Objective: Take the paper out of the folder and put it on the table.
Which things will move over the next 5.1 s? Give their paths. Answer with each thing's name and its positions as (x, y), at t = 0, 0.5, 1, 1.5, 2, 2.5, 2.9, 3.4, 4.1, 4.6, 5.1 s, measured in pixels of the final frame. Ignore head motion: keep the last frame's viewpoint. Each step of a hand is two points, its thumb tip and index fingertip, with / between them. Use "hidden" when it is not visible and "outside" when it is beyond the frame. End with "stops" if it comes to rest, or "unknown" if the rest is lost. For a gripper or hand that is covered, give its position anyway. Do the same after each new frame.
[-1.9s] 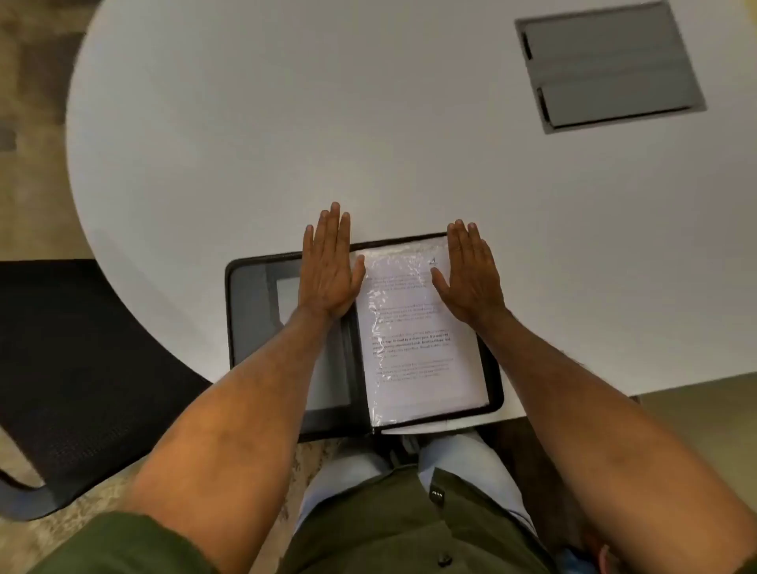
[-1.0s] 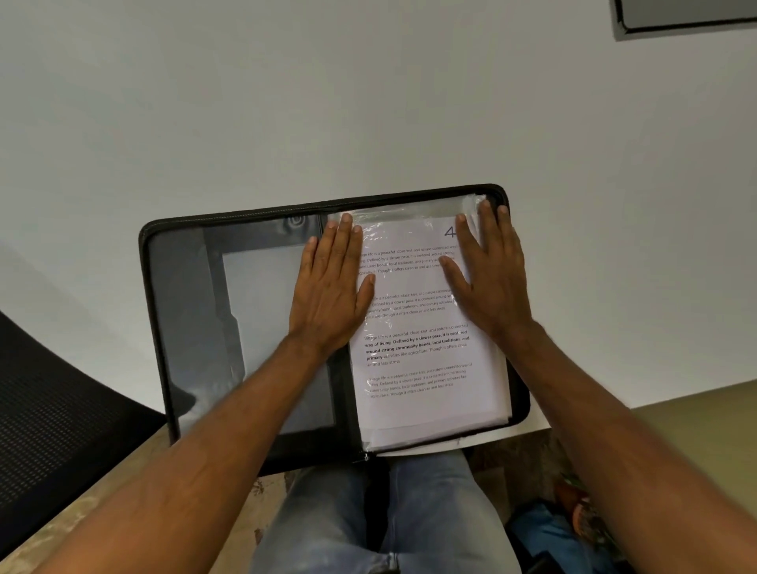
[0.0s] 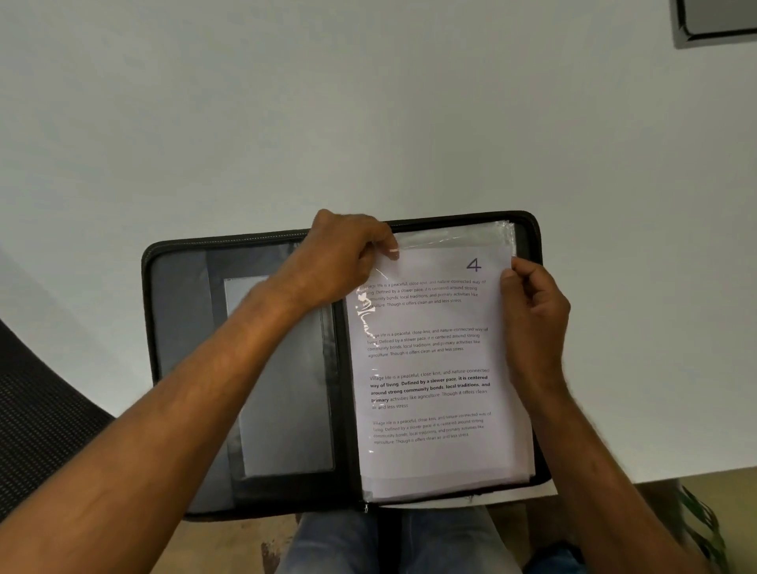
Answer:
printed sheet marked 4: (438, 365) (436, 365) (423, 225) (417, 204) (405, 110) (394, 105) (390, 105) (392, 97) stops
clear plastic sleeve: (438, 359) (436, 359) (434, 362) (434, 360) (436, 364) (438, 363) (439, 365) (439, 363) (426, 364) (255, 395) (259, 378)
left hand: (362, 243)/(392, 251) (400, 254)/(401, 246) (388, 103)/(380, 105) (343, 181)/(333, 168) (328, 111)/(319, 136) (329, 102)/(316, 111) (333, 108)/(290, 63) (335, 273)/(309, 231) (318, 266)/(309, 236) (198, 241)/(265, 280) (184, 279)/(191, 302)
right hand: (510, 276)/(503, 261) (512, 280)/(503, 267) (495, 284)/(506, 261) (494, 286)/(494, 269) (500, 285)/(505, 266) (500, 291)/(504, 272) (501, 295)/(501, 281) (503, 294)/(499, 285) (464, 329)/(442, 337) (264, 393)/(260, 338) (280, 391)/(276, 334)

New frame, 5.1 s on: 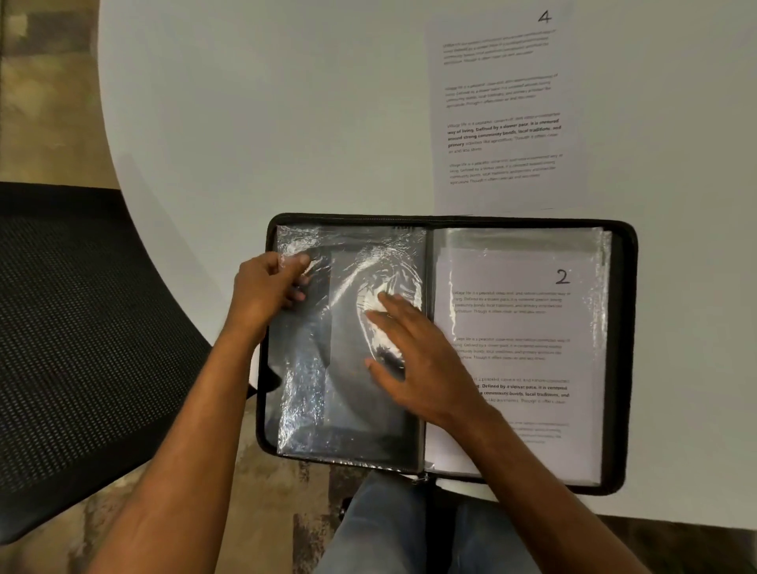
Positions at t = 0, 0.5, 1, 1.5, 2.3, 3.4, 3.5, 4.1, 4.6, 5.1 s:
printed sheet marked 2: (513, 361) (513, 361) (513, 361) (513, 361) (515, 369) (518, 269) (519, 256) (513, 258) (506, 116) (502, 116)
left hand: (302, 252)/(302, 272) (369, 260)/(358, 236) (462, 249)/(469, 223) (465, 238)/(475, 239) (505, 263)/(511, 256) (506, 156)/(512, 161) (510, 142)/(516, 147) (449, 208)/(447, 203) (435, 86)/(435, 85) (443, 119)/(440, 94)
right hand: (370, 358)/(372, 309) (540, 281)/(593, 239) (553, 282)/(560, 251) (574, 279)/(616, 245) (592, 291)/(588, 273) (574, 294)/(594, 271) (575, 296)/(588, 274) (580, 294)/(582, 277) (579, 287)/(585, 274) (582, 288)/(585, 274)

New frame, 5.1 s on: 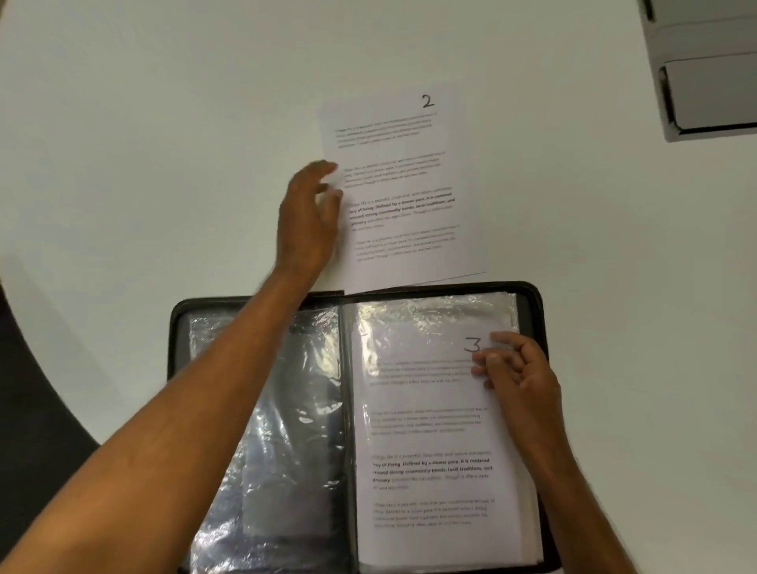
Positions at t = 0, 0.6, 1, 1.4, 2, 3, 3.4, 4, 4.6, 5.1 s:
printed sheet marked 3: (435, 440) (435, 440) (435, 440) (435, 440) (435, 440) (434, 443) (432, 444) (434, 402) (430, 325) (425, 327)
clear plastic sleeve: (438, 428) (400, 447) (260, 468) (259, 439) (267, 439) (273, 432) stops
left hand: (337, 200)/(332, 176) (324, 354)/(329, 345) (192, 347)/(256, 356) (202, 373)/(209, 384) (273, 375)/(246, 340) (387, 316)/(416, 326) (421, 332)/(429, 318) (417, 295)/(419, 298) (395, 224)/(373, 211) (354, 287)/(356, 296)
right hand: (490, 356)/(492, 341) (416, 394)/(393, 398) (253, 451)/(254, 397) (263, 461)/(260, 404) (458, 357)/(499, 314) (497, 365)/(519, 324) (499, 363)/(501, 346) (495, 363)/(508, 341) (501, 362)/(501, 351) (499, 361)/(501, 345)

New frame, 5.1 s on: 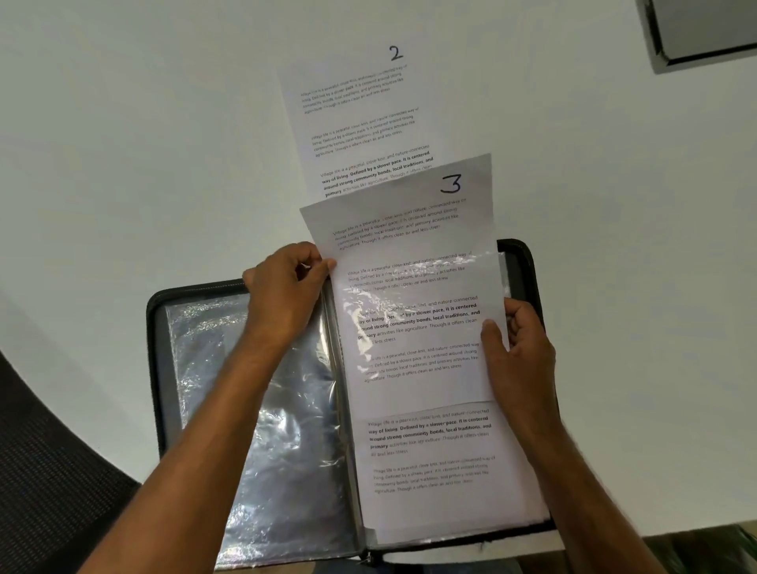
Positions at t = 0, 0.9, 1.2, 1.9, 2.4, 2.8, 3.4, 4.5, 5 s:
printed sheet marked 3: (412, 293) (373, 144) stops
printed sheet marked 1: (432, 450) (432, 450) (432, 450) (432, 450) (432, 450) (432, 450) (432, 450) (432, 450) (426, 400)
clear plastic sleeve: (426, 395) (427, 387) (428, 386) (403, 399) (271, 431) (263, 423) stops
left hand: (333, 259)/(335, 268) (295, 131)/(292, 116) (308, 156)/(294, 124) (296, 337)/(308, 325) (183, 347)/(250, 346) (167, 359)/(195, 350) (286, 366)/(230, 323) (373, 290)/(385, 286) (379, 284)/(395, 285)
right hand: (491, 322)/(491, 305) (491, 319)/(490, 304) (489, 320)/(489, 303) (400, 364)/(374, 363) (254, 414)/(233, 398) (252, 475)/(248, 412) (414, 353)/(415, 308) (472, 320)/(493, 276) (485, 320)/(492, 285)

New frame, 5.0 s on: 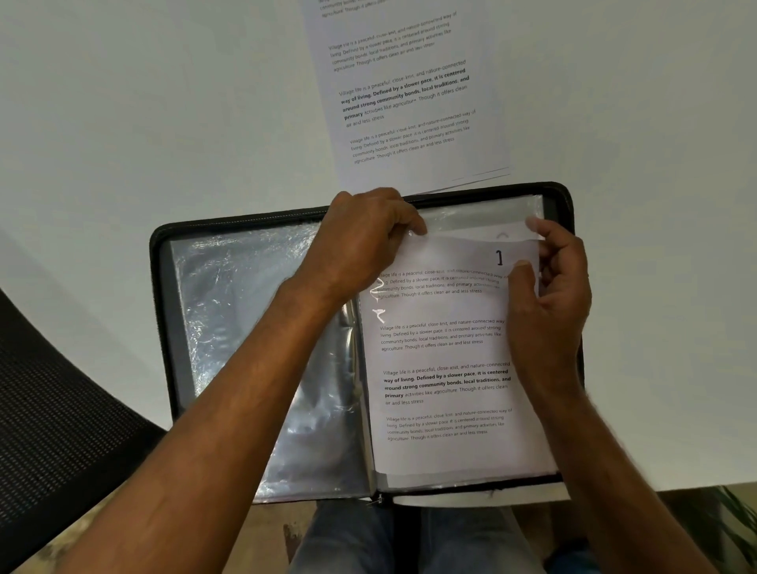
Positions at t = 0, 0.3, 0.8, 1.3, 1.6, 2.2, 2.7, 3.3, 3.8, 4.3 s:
printed sheet marked 1: (450, 350) (451, 353) (454, 315) (451, 223) (444, 222) (441, 213) (424, 103) (414, 65) stops
clear plastic sleeve: (452, 343) (453, 346) (458, 346) (458, 348) (453, 347) (450, 346) (453, 346) (458, 342) (448, 346) (350, 372)
left hand: (404, 225)/(421, 228) (430, 241)/(438, 226) (430, 199)/(431, 197) (420, 91)/(418, 88) (394, 123)/(367, 92) (351, 158)/(360, 161) (320, 49)/(330, 48) (333, 62)/(317, 21) (345, 278)/(345, 247) (268, 281)/(292, 260)
right hand: (520, 268)/(532, 229) (519, 272)/(527, 239) (517, 270)/(540, 235) (513, 272)/(531, 237) (513, 271)/(528, 240) (513, 271)/(527, 242) (512, 273)/(529, 237) (512, 275)/(527, 237) (490, 295)/(470, 286) (328, 316)/(295, 311)

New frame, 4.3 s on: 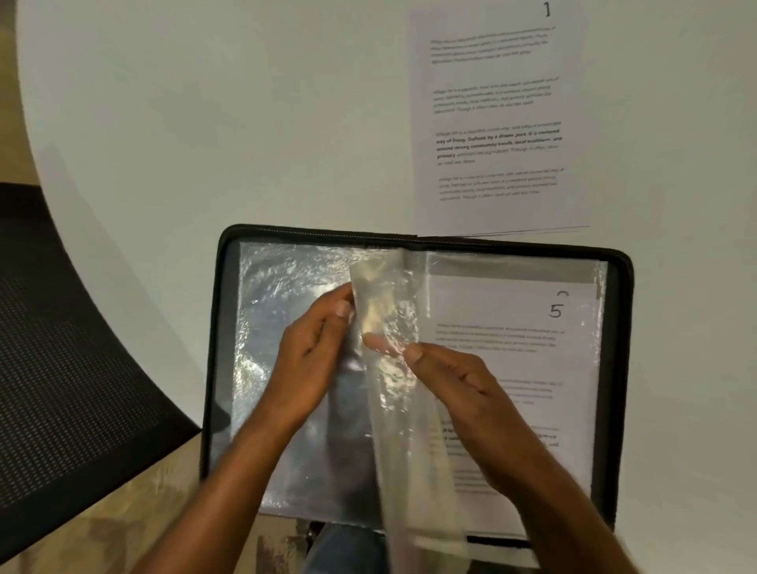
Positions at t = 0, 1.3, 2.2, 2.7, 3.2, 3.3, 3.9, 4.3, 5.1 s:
printed sheet marked 5: (506, 400) (506, 400) (506, 412) (504, 413) (507, 401) (508, 373) (521, 281) (508, 283) (522, 186)
clear plastic sleeve: (400, 402) (316, 373) stops
left hand: (339, 299)/(359, 282) (434, 339)/(419, 282) (452, 281)/(481, 290) (493, 291)/(500, 278) (500, 277)/(501, 275) (500, 255)/(501, 255) (503, 145)/(499, 147) (443, 212)/(430, 191) (426, 113)/(432, 121)
right hand: (408, 348)/(367, 335) (538, 320)/(595, 277) (580, 336)/(612, 298) (593, 331)/(597, 306) (584, 333)/(602, 306) (580, 337)/(603, 311) (571, 339)/(592, 315) (571, 340)/(587, 315) (568, 345)/(583, 318)

